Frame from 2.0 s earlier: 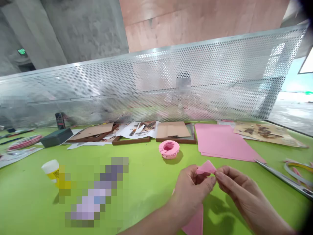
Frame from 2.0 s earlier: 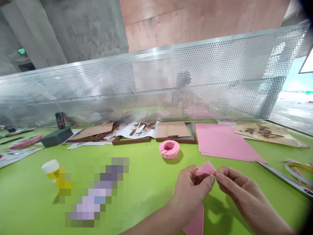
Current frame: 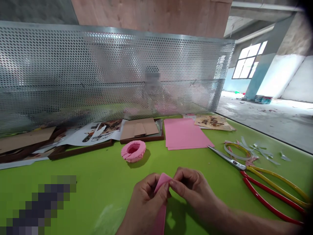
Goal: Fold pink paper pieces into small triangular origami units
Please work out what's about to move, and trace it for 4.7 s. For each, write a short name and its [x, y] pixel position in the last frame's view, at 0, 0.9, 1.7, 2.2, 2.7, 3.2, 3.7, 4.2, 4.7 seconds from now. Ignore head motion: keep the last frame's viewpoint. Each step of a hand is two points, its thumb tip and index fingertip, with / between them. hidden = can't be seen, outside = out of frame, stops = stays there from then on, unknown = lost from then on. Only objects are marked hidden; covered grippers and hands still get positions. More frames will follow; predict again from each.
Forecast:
pink paper piece with triangular folds: [163, 181] [166, 172] [170, 173] [169, 170] [168, 171] [173, 174] [167, 175] [170, 182] [170, 181]
left hand: [173, 181]/[171, 193] [164, 176]/[163, 188] [168, 177]/[167, 194] [169, 178]/[170, 193] [169, 179]/[171, 194] [173, 181]/[172, 197] [165, 179]/[162, 192] [167, 186]/[164, 199] [169, 186]/[166, 197]
right hand: [170, 183]/[177, 194] [176, 168]/[172, 167] [175, 186]/[170, 190] [173, 184]/[171, 186] [172, 180]/[180, 175] [166, 186]/[175, 169] [180, 180]/[175, 169] [174, 192]/[173, 194] [174, 191]/[171, 196]

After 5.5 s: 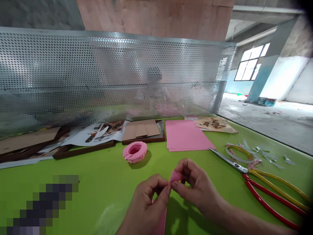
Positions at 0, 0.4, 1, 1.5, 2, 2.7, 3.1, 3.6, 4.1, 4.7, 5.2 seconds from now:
pink paper piece with triangular folds: [176, 176] [172, 176] [175, 178] [176, 174] [176, 176] [175, 179] [176, 178] [175, 184] [174, 185] [171, 175] [173, 179]
left hand: [173, 187]/[174, 199] [168, 180]/[165, 195] [168, 184]/[170, 199] [168, 184]/[176, 190] [176, 183]/[177, 194] [173, 182]/[172, 200] [174, 185]/[173, 195] [168, 188]/[168, 200] [168, 186]/[171, 202] [166, 179]/[166, 194] [175, 179]/[176, 191]
right hand: [172, 185]/[177, 177] [173, 183]/[171, 178] [169, 186]/[173, 190] [171, 181]/[173, 189] [170, 184]/[175, 193] [169, 188]/[174, 198] [169, 187]/[177, 197] [168, 190]/[177, 197] [168, 193]/[171, 199] [173, 179]/[173, 184] [176, 180]/[179, 192]

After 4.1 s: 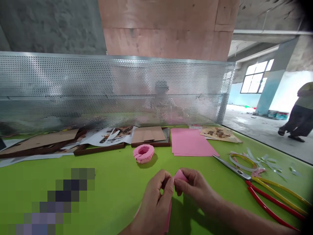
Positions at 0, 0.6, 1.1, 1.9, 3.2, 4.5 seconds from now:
pink paper piece with triangular folds: [179, 176] [177, 169] [178, 172] [169, 168] [165, 175] [166, 174]
left hand: [174, 176]/[176, 190] [173, 172]/[172, 184] [180, 172]/[181, 182] [170, 169]/[172, 182] [169, 172]/[167, 184] [169, 172]/[168, 182]
right hand: [174, 180]/[177, 188] [178, 172]/[178, 179] [181, 172]/[184, 184] [170, 163]/[174, 168] [167, 176]/[162, 176] [168, 175]/[168, 172]

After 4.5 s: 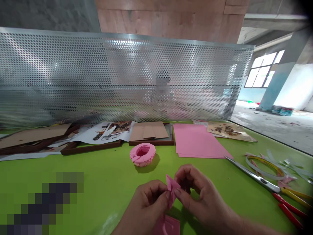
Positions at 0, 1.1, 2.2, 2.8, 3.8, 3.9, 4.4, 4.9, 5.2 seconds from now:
pink paper piece with triangular folds: [172, 189] [171, 185] [171, 187] [171, 187] [170, 186] [170, 186] [172, 186] [177, 194] [174, 196]
left hand: [177, 188]/[176, 202] [176, 192]/[179, 198] [178, 192]/[178, 198] [176, 190]/[174, 213] [177, 190]/[180, 199] [174, 186]/[180, 194] [173, 191]/[177, 182] [167, 197]/[174, 192] [174, 204]/[176, 194]
right hand: [175, 189]/[175, 186] [179, 193]/[178, 200] [173, 191]/[178, 192] [174, 191]/[172, 191] [183, 194]/[167, 192] [181, 193]/[167, 191] [175, 188]/[173, 189] [178, 204]/[175, 192] [177, 202]/[173, 199]

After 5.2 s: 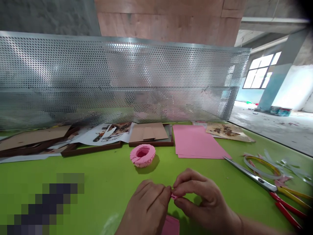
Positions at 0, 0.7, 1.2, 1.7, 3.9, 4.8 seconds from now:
pink paper piece with triangular folds: [174, 195] [174, 189] [174, 188] [173, 191] [176, 191] [171, 189]
left hand: [173, 203]/[176, 193] [171, 199]/[176, 197] [168, 198]/[174, 195] [167, 199]/[175, 195] [168, 197]/[170, 209] [174, 193]/[167, 212]
right hand: [176, 201]/[172, 197] [176, 186]/[177, 191] [175, 187]/[177, 192] [176, 191]/[178, 196] [174, 203]/[170, 187] [171, 185]/[177, 195]

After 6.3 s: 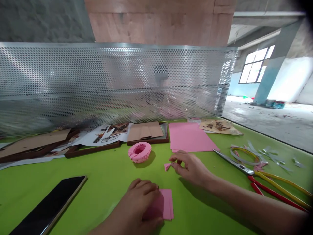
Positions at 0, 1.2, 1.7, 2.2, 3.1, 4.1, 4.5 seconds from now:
small pink paper rectangle: [163, 203] [163, 181] [163, 180] [164, 178] [162, 178] [164, 177] [164, 167]
stack of small pink papers: [163, 205] [161, 186] stops
left hand: [162, 218]/[165, 198] [161, 192]/[165, 179] [161, 192]/[163, 181] [158, 185]/[163, 178] [160, 184]/[159, 192] [156, 184]/[162, 177] [157, 176]/[159, 195]
right hand: [172, 163]/[169, 164] [170, 183]/[169, 188] [170, 186]/[171, 192] [173, 178]/[173, 186] [170, 184]/[165, 186] [176, 171]/[167, 168] [173, 163]/[168, 161]

